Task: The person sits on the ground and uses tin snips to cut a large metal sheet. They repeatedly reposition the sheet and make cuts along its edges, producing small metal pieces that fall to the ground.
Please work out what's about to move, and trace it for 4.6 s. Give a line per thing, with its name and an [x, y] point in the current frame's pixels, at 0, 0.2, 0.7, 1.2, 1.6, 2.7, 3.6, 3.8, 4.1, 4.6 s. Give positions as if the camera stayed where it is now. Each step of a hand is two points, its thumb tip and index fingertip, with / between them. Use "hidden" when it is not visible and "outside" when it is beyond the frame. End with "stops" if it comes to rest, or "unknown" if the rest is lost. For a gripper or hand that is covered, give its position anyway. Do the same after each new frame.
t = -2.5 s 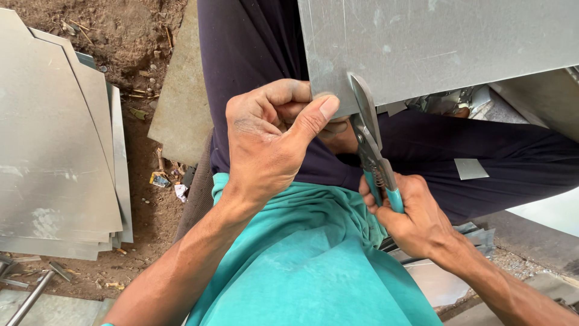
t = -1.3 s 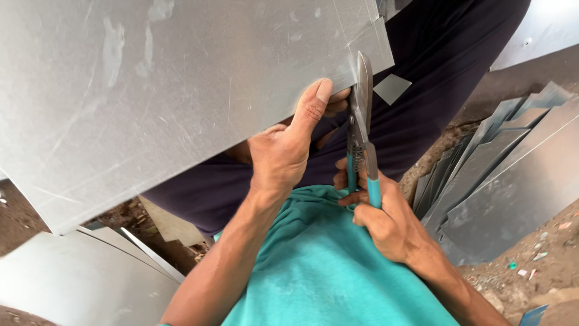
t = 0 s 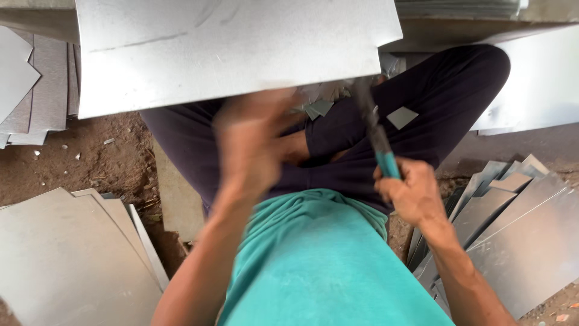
tin snips with teal handles: [375, 129] [373, 151] [305, 156] [308, 149] [326, 148] [409, 141] [452, 173] [488, 160] [482, 152] [420, 153]
large metal sheet: [235, 45] [222, 66] [283, 63] [265, 73] [270, 72] [274, 67] [269, 48] [277, 45] [265, 46] [260, 36]
left hand: [270, 92]/[274, 78] [76, 102]/[135, 80] [237, 124]/[244, 119] [234, 130]/[239, 122] [229, 102]/[235, 112] [406, 105]/[405, 96] [461, 81]/[459, 87] [459, 88]/[458, 86] [454, 95]/[451, 97] [379, 134]/[399, 90]
right hand: [383, 183]/[379, 183] [369, 204]/[361, 203] [319, 222]/[304, 194] [324, 205]/[313, 189] [344, 198]/[341, 197] [383, 194]/[379, 161] [424, 212]/[422, 208] [437, 213]/[431, 201] [434, 208]/[428, 192] [406, 197]/[401, 185]

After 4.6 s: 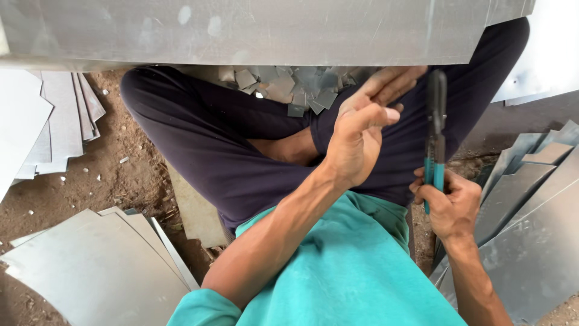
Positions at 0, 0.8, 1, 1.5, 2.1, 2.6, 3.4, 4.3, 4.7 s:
tin snips with teal handles: [435, 136] [400, 148] [341, 147] [314, 139] [330, 136] [383, 131] [386, 110] [373, 135] [319, 136]
large metal sheet: [249, 32] [266, 24] [315, 28] [289, 51] [290, 61] [237, 72] [232, 62] [265, 42] [310, 26]
left hand: [383, 122]/[403, 71] [21, 67]/[53, 67] [229, 108]/[238, 106] [241, 105]/[247, 101] [198, 11]/[220, 66] [351, 74]/[354, 68] [359, 66]/[362, 65] [237, 90]/[241, 85] [250, 100]/[249, 92]
right hand: [421, 184]/[416, 172] [387, 200]/[379, 183] [354, 202]/[343, 195] [328, 205]/[311, 173] [352, 193]/[347, 190] [379, 202]/[362, 169] [385, 162]/[380, 161] [380, 189]/[371, 187] [335, 205]/[315, 177]

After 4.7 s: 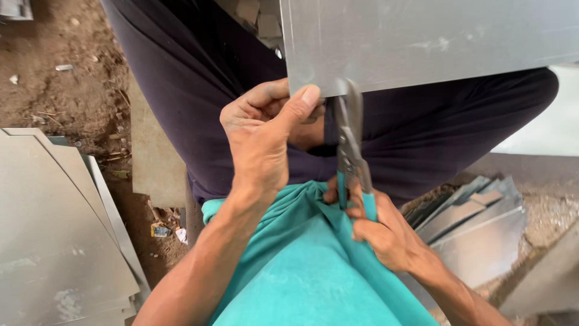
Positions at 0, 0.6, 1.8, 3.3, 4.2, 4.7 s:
tin snips with teal handles: [351, 152] [347, 142] [423, 141] [405, 120] [395, 125] [358, 142]
large metal sheet: [425, 41] [420, 55] [240, 47] [452, 174] [465, 219] [465, 219]
left hand: [307, 95]/[305, 83] [311, 101]/[309, 97] [429, 100]/[424, 88] [461, 241]/[439, 226] outside [264, 50]/[270, 33]
right hand: [357, 233]/[331, 192] [355, 207]/[344, 199] [398, 207]/[388, 172] [392, 166]/[377, 161] [375, 171]/[363, 165] [360, 205]/[346, 180]

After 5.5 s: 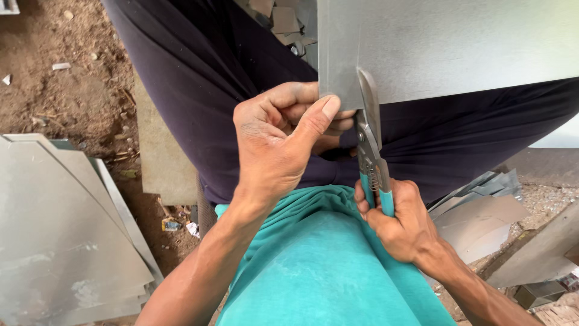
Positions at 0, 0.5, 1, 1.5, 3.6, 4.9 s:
tin snips with teal handles: [372, 145] [386, 167] [412, 157] [422, 140] [372, 159] [434, 157]
large metal sheet: [448, 47] [399, 34] [267, 51] [275, 71] [405, 82] [334, 69]
left hand: [325, 111]/[331, 102] [320, 50]/[332, 107] [422, 106]/[417, 92] [429, 108]/[425, 94] [321, 14]/[313, 73] [513, 95]/[483, 92]
right hand: [373, 213]/[360, 202] [389, 224]/[366, 197] [393, 225]/[376, 180] [396, 198]/[386, 185] [390, 222]/[366, 203] [427, 195]/[430, 185]

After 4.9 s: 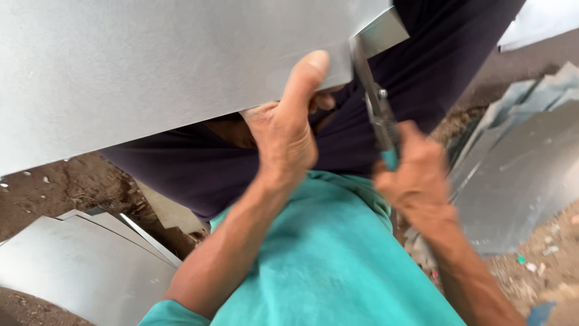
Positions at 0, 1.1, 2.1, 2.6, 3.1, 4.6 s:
tin snips with teal handles: [377, 104] [288, 130] [282, 114] [356, 95] [349, 89] [256, 119]
large metal sheet: [167, 65] outside outside [179, 69] [170, 83] outside
left hand: [328, 18]/[322, 24] [148, 116]/[152, 99] [104, 15]/[138, 45] [318, 52]/[319, 35] [321, 53]/[317, 36] [173, 103]/[176, 95]
right hand: [381, 149]/[384, 137] [315, 208]/[297, 181] [320, 179]/[307, 171] [350, 179]/[333, 138] [349, 168]/[335, 144] [281, 194]/[263, 162]

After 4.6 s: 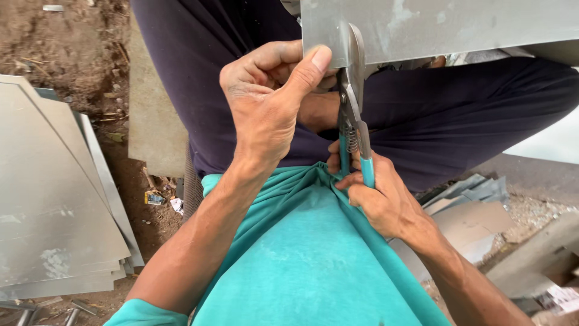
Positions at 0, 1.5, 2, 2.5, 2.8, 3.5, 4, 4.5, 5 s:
tin snips with teal handles: [354, 110] [442, 131] [477, 158] [394, 164] [424, 138] [427, 142] [423, 141] [375, 112] [385, 100]
large metal sheet: [439, 27] [249, 5] outside outside [438, 188] [470, 230] stops
large metal sheet: hidden hidden hidden hidden outside outside outside [484, 2] [474, 9]
left hand: [319, 61]/[320, 54] [475, 93]/[468, 81] [523, 93]/[505, 76] [465, 147]/[463, 139] [486, 250]/[462, 242] outside outside [354, 43]/[356, 34] [357, 50]/[356, 44]
right hand: [356, 193]/[334, 154] [410, 180]/[401, 172] [434, 187]/[429, 182] [385, 180]/[379, 174] [391, 183]/[381, 175] [394, 180]/[386, 167] [397, 190]/[387, 182] [375, 189]/[350, 146] [380, 172]/[369, 162]

